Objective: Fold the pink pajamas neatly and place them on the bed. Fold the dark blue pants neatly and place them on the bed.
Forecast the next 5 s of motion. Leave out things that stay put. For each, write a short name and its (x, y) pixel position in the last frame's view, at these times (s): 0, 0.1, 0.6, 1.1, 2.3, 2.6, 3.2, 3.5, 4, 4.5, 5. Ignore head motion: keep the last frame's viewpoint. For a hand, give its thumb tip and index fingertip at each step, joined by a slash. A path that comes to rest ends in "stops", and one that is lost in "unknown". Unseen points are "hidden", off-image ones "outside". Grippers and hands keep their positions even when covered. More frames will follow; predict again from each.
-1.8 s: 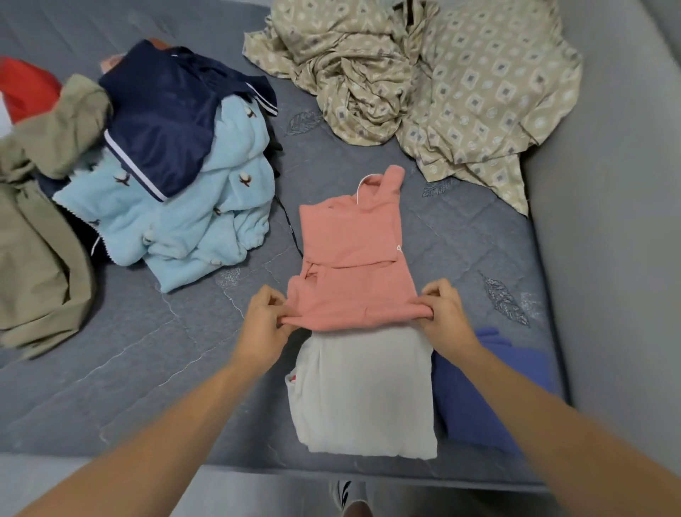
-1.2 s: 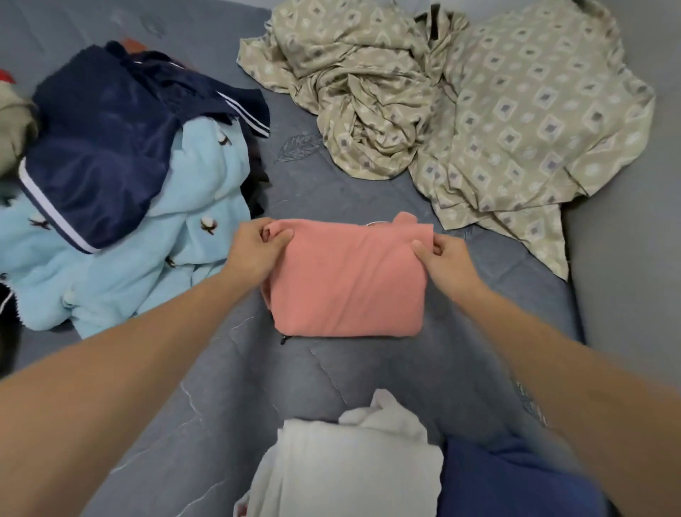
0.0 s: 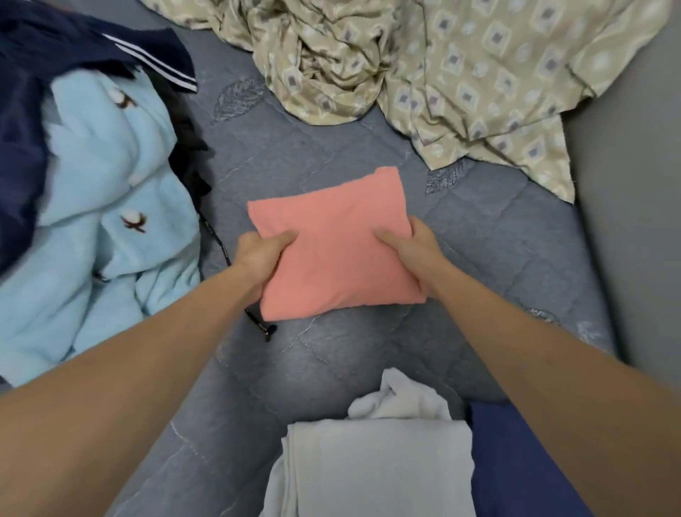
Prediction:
pink pajamas: (336, 247) (351, 255) (499, 368) (505, 454) (551, 411) stops
left hand: (298, 231)/(287, 238) (311, 239)/(308, 240) (527, 400)/(558, 392) outside/(526, 457) unknown
right hand: (373, 228)/(388, 222) (394, 239)/(405, 229) (653, 420)/(665, 401) outside unknown

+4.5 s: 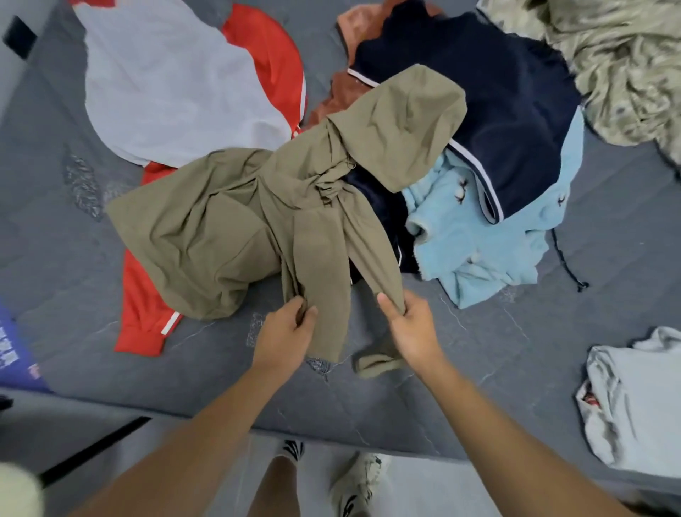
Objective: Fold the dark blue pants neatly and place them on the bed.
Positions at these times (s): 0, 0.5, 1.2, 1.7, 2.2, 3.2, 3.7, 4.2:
olive green garment: (293, 208) (290, 203) (302, 204) (248, 224) (102, 206) (207, 252) stops
dark blue pants with white stripes: (500, 107) (500, 107) (500, 107) (500, 107) (500, 107) (490, 96) (499, 106) (600, 129)
left hand: (311, 308)/(300, 329) (365, 254)/(345, 234) (350, 170)/(343, 128) (226, 137)/(241, 116) outside (493, 178)/(510, 120) (486, 164)/(487, 165) (662, 119)/(662, 120)
right hand: (380, 297)/(389, 314) (334, 301)/(335, 299) (380, 168)/(417, 135) (249, 162)/(280, 132) outside (506, 184)/(554, 122) (533, 173)/(537, 170) outside

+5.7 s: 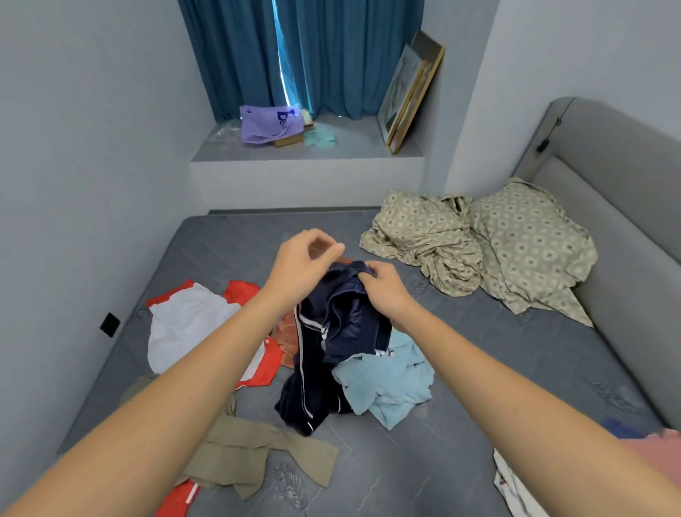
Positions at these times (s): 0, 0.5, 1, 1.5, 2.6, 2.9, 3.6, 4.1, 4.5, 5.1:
dark blue pants with white stripes: (340, 320) (341, 288) (318, 224) (306, 92) (307, 163) (308, 153) (278, 167) (289, 161) (299, 178) (297, 216)
left hand: (341, 247)/(337, 250) (313, 265)/(325, 259) (271, 55)/(281, 65) outside outside outside outside outside outside outside
right hand: (359, 277)/(358, 286) (336, 239)/(352, 233) (407, 156)/(413, 158) outside outside outside outside outside outside outside

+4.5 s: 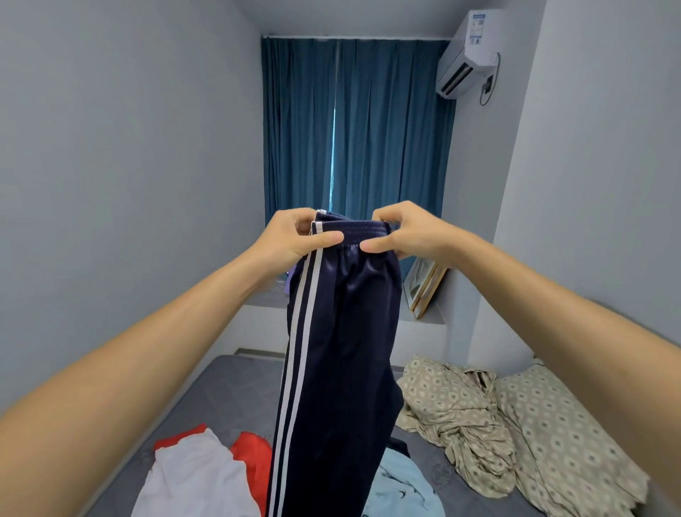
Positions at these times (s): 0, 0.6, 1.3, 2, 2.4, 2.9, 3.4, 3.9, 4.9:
dark blue pants with white stripes: (340, 373) (333, 404) outside outside outside outside outside outside outside
left hand: (340, 235)/(341, 224) (318, 239)/(314, 227) (364, 262)/(357, 249) (389, 395)/(382, 383) (360, 431)/(357, 426) (360, 460)/(352, 453) (357, 507)/(352, 504) outside outside
right hand: (361, 248)/(377, 244) (349, 247)/(368, 208) (451, 281)/(435, 280) (455, 404)/(445, 410) (394, 439)/(389, 439) (387, 452)/(386, 461) (376, 505)/(382, 496) outside/(388, 516) outside

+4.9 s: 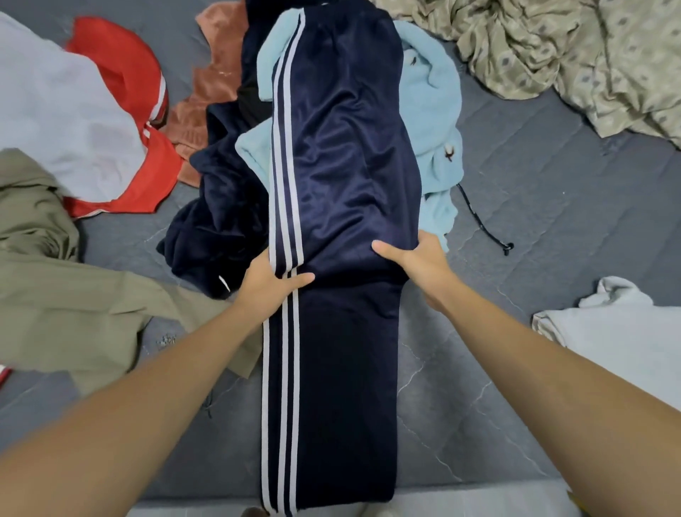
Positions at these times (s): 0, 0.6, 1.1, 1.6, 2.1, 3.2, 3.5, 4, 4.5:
dark blue pants with white stripes: (338, 267) (335, 278) (341, 298) (342, 336) (329, 418) (350, 239) (339, 158) (336, 153) (334, 147)
left hand: (312, 277)/(300, 254) (310, 323)/(290, 300) (318, 419)/(294, 383) outside/(310, 491) outside (296, 204)/(307, 205) (287, 50)/(291, 66) (323, 62)/(319, 25) (291, 164)/(279, 123)
right hand: (373, 245)/(384, 234) (360, 322)/(370, 310) (354, 410)/(361, 385) outside/(354, 496) outside (413, 202)/(405, 203) (393, 60)/(392, 78) (342, 58)/(347, 32) (378, 178)/(393, 134)

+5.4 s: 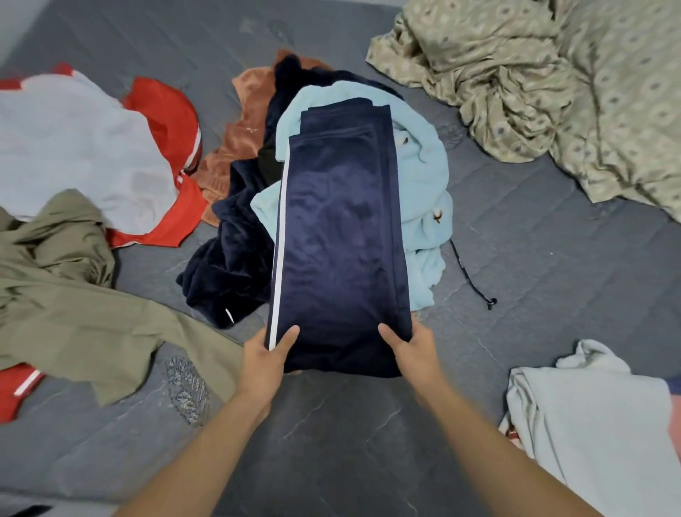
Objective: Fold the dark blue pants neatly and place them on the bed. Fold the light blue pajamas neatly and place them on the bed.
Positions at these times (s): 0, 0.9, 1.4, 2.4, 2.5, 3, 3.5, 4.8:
dark blue pants with white stripes: (340, 243) (342, 481) (345, 423) (363, 407) (389, 421) (552, 483) outside outside
left hand: (296, 327)/(297, 322) outside (271, 397)/(285, 401) (335, 381)/(328, 368) (360, 398)/(353, 384) (500, 435)/(491, 410) (592, 418)/(555, 387) (502, 333)/(479, 278)
right hand: (381, 327)/(381, 318) outside/(424, 512) (407, 401)/(401, 402) (385, 396)/(393, 391) (415, 410)/(422, 406) (562, 459)/(569, 425) outside (537, 330)/(549, 268)

